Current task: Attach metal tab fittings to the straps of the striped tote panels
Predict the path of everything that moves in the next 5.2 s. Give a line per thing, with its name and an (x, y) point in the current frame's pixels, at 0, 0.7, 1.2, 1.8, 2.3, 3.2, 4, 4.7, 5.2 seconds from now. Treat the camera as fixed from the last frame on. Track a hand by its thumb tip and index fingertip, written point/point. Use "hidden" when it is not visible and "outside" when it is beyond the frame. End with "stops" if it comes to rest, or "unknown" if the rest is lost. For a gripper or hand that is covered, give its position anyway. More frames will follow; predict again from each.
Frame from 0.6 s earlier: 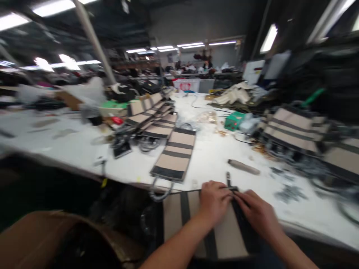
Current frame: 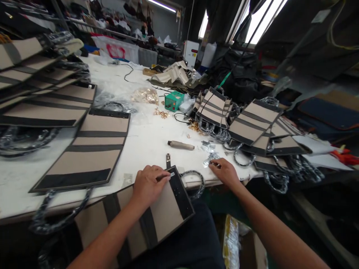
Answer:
striped beige and black tote panel: (134, 223) (132, 221) (133, 221) (134, 223) (136, 221) (143, 221) (137, 221) (140, 221) (141, 219)
hand tool with beige wrapped handle: (181, 145) (181, 145) (181, 145) (181, 145) (181, 145) (181, 145) (177, 146) (185, 161) (179, 160)
square metal backing plate: hidden hidden (210, 161) (179, 189) (178, 192) hidden (177, 192) stops
right hand: (211, 164)/(210, 162) (211, 161)/(209, 159) (212, 161)/(210, 160) (182, 185)/(178, 187) (178, 190)/(172, 192) (178, 193)/(175, 193) (176, 151)/(176, 143) (192, 143)/(192, 149) (183, 137)/(185, 148)

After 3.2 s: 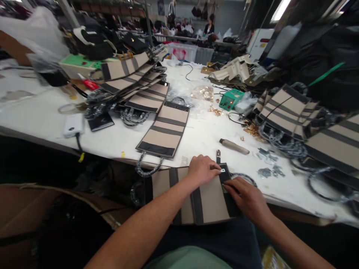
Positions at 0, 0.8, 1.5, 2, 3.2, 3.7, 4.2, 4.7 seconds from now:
hand tool with beige wrapped handle: (234, 146) (230, 142) (241, 159) (234, 156) (229, 158) (234, 158) (230, 163) (233, 158)
left hand: (219, 172)/(219, 170) (218, 168)/(218, 168) (217, 168)/(218, 167) (218, 168)/(219, 168) (216, 168)/(209, 169) stops
right hand: (226, 187)/(223, 186) (228, 148)/(229, 140) (257, 143)/(253, 149) (247, 134)/(244, 146) (219, 148)/(222, 162) (236, 144)/(239, 159) (237, 144)/(240, 158) (233, 149)/(235, 163)

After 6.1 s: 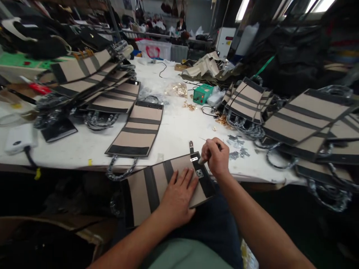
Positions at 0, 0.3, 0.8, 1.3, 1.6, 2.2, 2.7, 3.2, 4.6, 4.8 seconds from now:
striped beige and black tote panel: (167, 188) (169, 187) (167, 187) (168, 187) (168, 186) (164, 188) (165, 188) (166, 189) hidden (218, 257)
hand tool with beige wrapped handle: (206, 155) (208, 161) (207, 164) (209, 163) (207, 162) (194, 171) (200, 162) (204, 165) hidden (219, 187)
square metal backing plate: (200, 173) (200, 173) (200, 173) (200, 173) (200, 173) (200, 173) (200, 173) (200, 173) hidden (200, 219)
right hand: (207, 140)/(209, 152) (214, 146)/(217, 156) (210, 151)/(213, 162) (223, 144)/(223, 153) (201, 153)/(206, 164) (181, 168)/(189, 177) (203, 149)/(208, 162) (202, 153)/(207, 166) unknown

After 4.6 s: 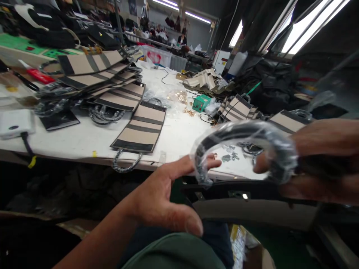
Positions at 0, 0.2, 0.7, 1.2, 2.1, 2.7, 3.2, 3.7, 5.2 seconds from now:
striped beige and black tote panel: hidden (226, 215) (214, 189) (216, 188) (219, 178) (220, 175) (218, 178) (216, 180) (220, 182)
hand tool with beige wrapped handle: hidden (227, 167) (185, 152) (184, 154) (205, 161) (198, 156) (190, 154) (197, 156) hidden
square metal backing plate: hidden (208, 197) (190, 173) (189, 174) (190, 171) hidden hidden (190, 170) (189, 168)
left hand: (208, 224)/(212, 161) (193, 210)/(199, 187) (188, 179)/(188, 183) (190, 176)/(190, 178) (195, 170)/(192, 173) (194, 170)/(193, 172) (193, 171)/(191, 174) (192, 171)/(193, 173) (195, 172)/(194, 157)

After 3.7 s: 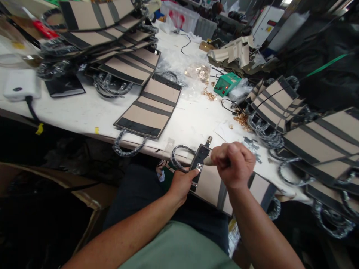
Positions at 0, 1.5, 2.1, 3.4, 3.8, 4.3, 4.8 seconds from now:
striped beige and black tote panel: (230, 188) (232, 189) (229, 186) (225, 184) (224, 182) (224, 185) (221, 188)
hand tool with beige wrapped handle: (213, 159) hidden hidden hidden hidden (242, 176) (223, 174)
small narrow metal tab: hidden hidden hidden hidden (250, 146) (216, 150) (204, 150)
left hand: (202, 170)/(201, 171) (204, 171)/(206, 152) (204, 168)/(205, 150) stops
right hand: (223, 148)/(220, 163) (210, 153)/(208, 150) (209, 160)/(207, 156) (251, 154)/(250, 151) (251, 149)/(249, 146) (221, 150)/(221, 151) (209, 152)/(209, 151)

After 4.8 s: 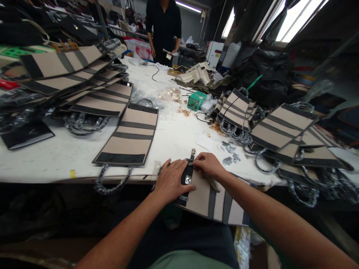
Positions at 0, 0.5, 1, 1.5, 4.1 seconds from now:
hand tool with beige wrapped handle: (212, 182) (216, 183) (217, 179) (218, 175) (199, 151)
left hand: (193, 187)/(190, 163) (194, 187)/(191, 165) (192, 174)/(191, 165) (191, 164)/(192, 165) unknown
right hand: (195, 165)/(195, 164) (194, 166)/(195, 167) (196, 167)/(194, 168) (205, 153)/(203, 153) (191, 145)/(197, 156)

